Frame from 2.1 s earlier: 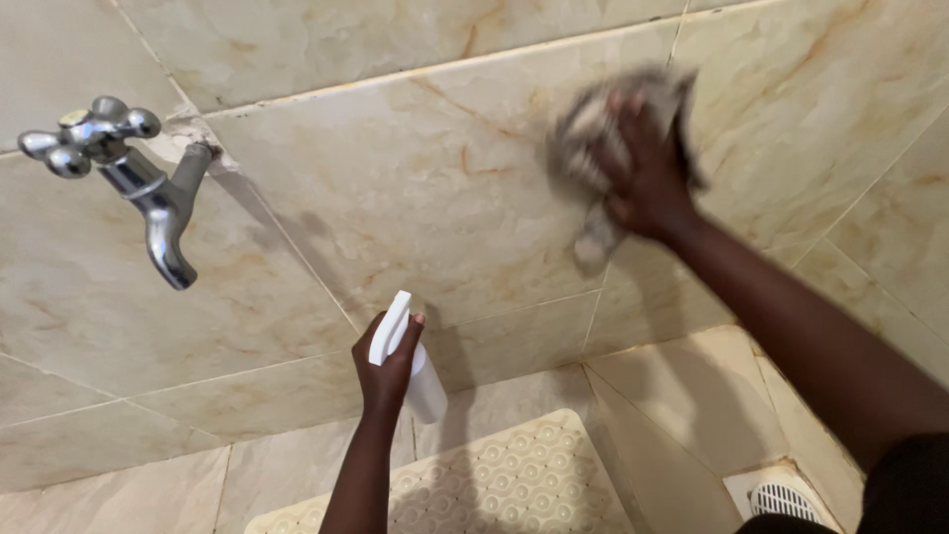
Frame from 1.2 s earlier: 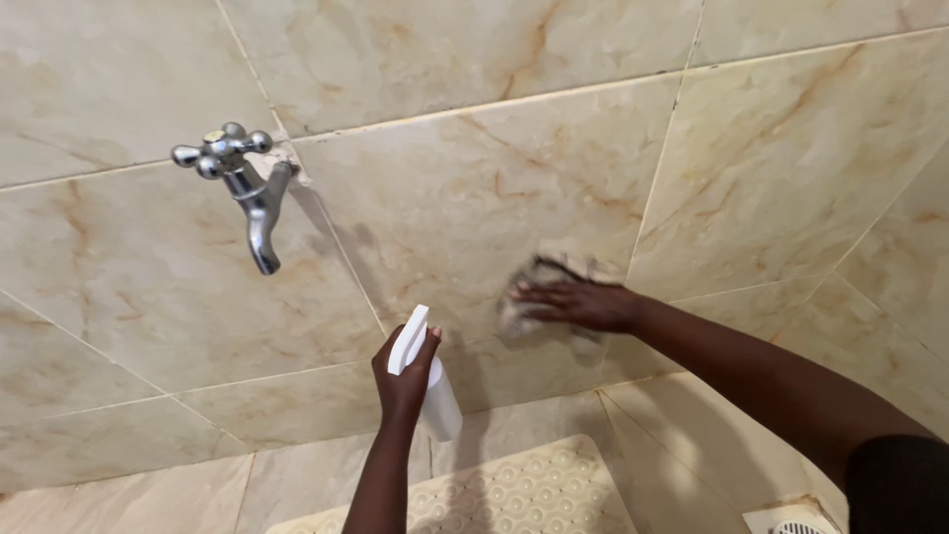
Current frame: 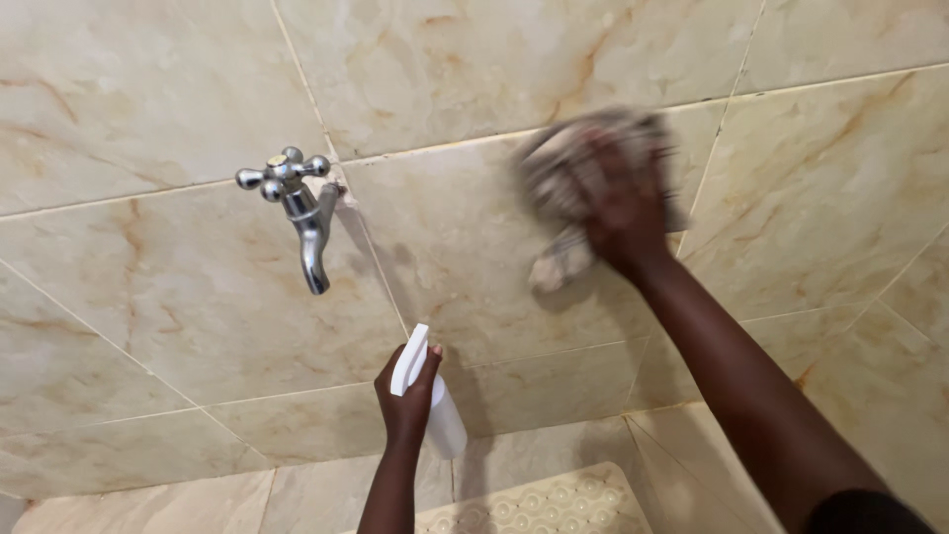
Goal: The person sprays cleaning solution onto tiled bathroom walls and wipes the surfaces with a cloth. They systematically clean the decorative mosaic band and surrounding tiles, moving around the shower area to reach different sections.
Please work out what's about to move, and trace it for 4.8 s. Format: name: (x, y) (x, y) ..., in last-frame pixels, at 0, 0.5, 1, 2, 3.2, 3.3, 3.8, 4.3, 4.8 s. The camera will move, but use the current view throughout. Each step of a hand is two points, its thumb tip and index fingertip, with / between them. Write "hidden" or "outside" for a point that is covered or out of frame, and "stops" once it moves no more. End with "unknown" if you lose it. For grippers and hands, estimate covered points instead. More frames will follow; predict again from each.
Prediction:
white spray bottle: (434, 396) (432, 391) (428, 392) (455, 377) (436, 378) (431, 381) (440, 381) (425, 393) (431, 386)
beige checked cloth: (593, 185) (516, 280) (652, 210) (614, 260) (629, 220) (587, 227) (588, 274) (596, 207) (494, 302)
left hand: (437, 348)/(429, 345) (432, 346)/(424, 343) (426, 344)/(417, 342) (452, 325)/(448, 323) (431, 329)/(420, 314) (426, 330)/(414, 315) (434, 331)/(426, 319) (422, 343)/(417, 335) (424, 338)/(418, 339)
right hand: (590, 208)/(572, 168) (515, 305)/(495, 270) (622, 237)/(633, 180) (601, 282)/(587, 231) (593, 233)/(611, 179) (551, 254)/(558, 200) (570, 294)/(548, 267) (567, 237)/(559, 178) (476, 331)/(441, 312)

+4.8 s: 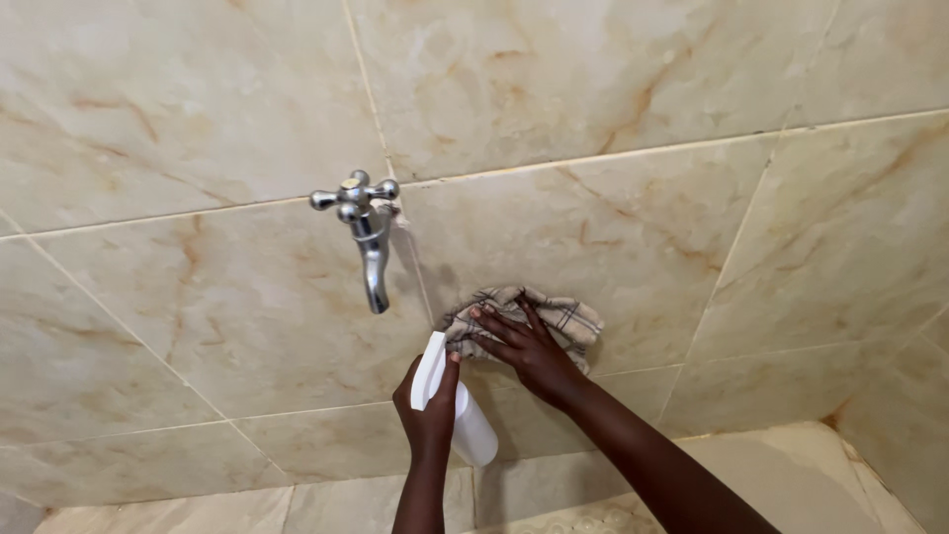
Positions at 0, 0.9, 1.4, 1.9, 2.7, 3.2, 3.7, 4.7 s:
white spray bottle: (460, 403) (458, 407) (441, 406) (450, 404) (519, 417) (507, 395) (485, 319) hidden
beige checked cloth: (522, 323) (644, 262) (536, 279) (556, 329) (723, 278) (718, 237) (749, 199) hidden
left hand: (454, 356)/(447, 356) (456, 365)/(446, 356) (434, 361)/(424, 353) (446, 360)/(439, 355) (528, 373)/(522, 370) (515, 355)/(502, 345) (498, 244)/(489, 256) unknown
right hand: (502, 350)/(469, 331) (615, 291)/(618, 242) (510, 296)/(486, 262) (545, 357)/(517, 335) (719, 305)/(729, 247) (707, 252)/(749, 206) (759, 193)/(790, 120) unknown

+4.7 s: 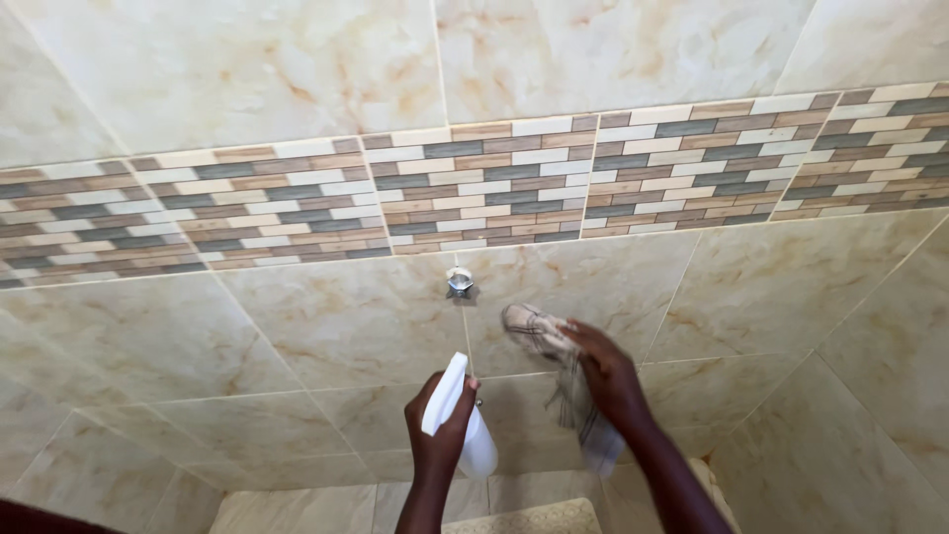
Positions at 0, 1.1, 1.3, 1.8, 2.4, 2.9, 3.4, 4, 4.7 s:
white spray bottle: (467, 423) (492, 379) (470, 373) (450, 341) (447, 187) (424, 142) (423, 148) (399, 62) (361, 59)
beige checked cloth: (564, 371) (545, 317) (520, 320) (491, 283) (518, 151) (503, 94) (479, 98) (471, 122) (423, 117)
left hand: (474, 382)/(468, 380) (512, 334)/(505, 318) (492, 327)/(476, 287) (454, 276)/(448, 256) (452, 109)/(448, 101) (394, 62)/(387, 64) (402, 64)/(377, 70) outside outside
right hand: (583, 356)/(566, 328) (556, 282)/(560, 258) (532, 287)/(524, 274) (483, 326)/(486, 266) (514, 151)/(522, 138) (496, 79)/(515, 47) (464, 81)/(485, 45) (453, 107)/(479, 77) (397, 96)/(423, 73)

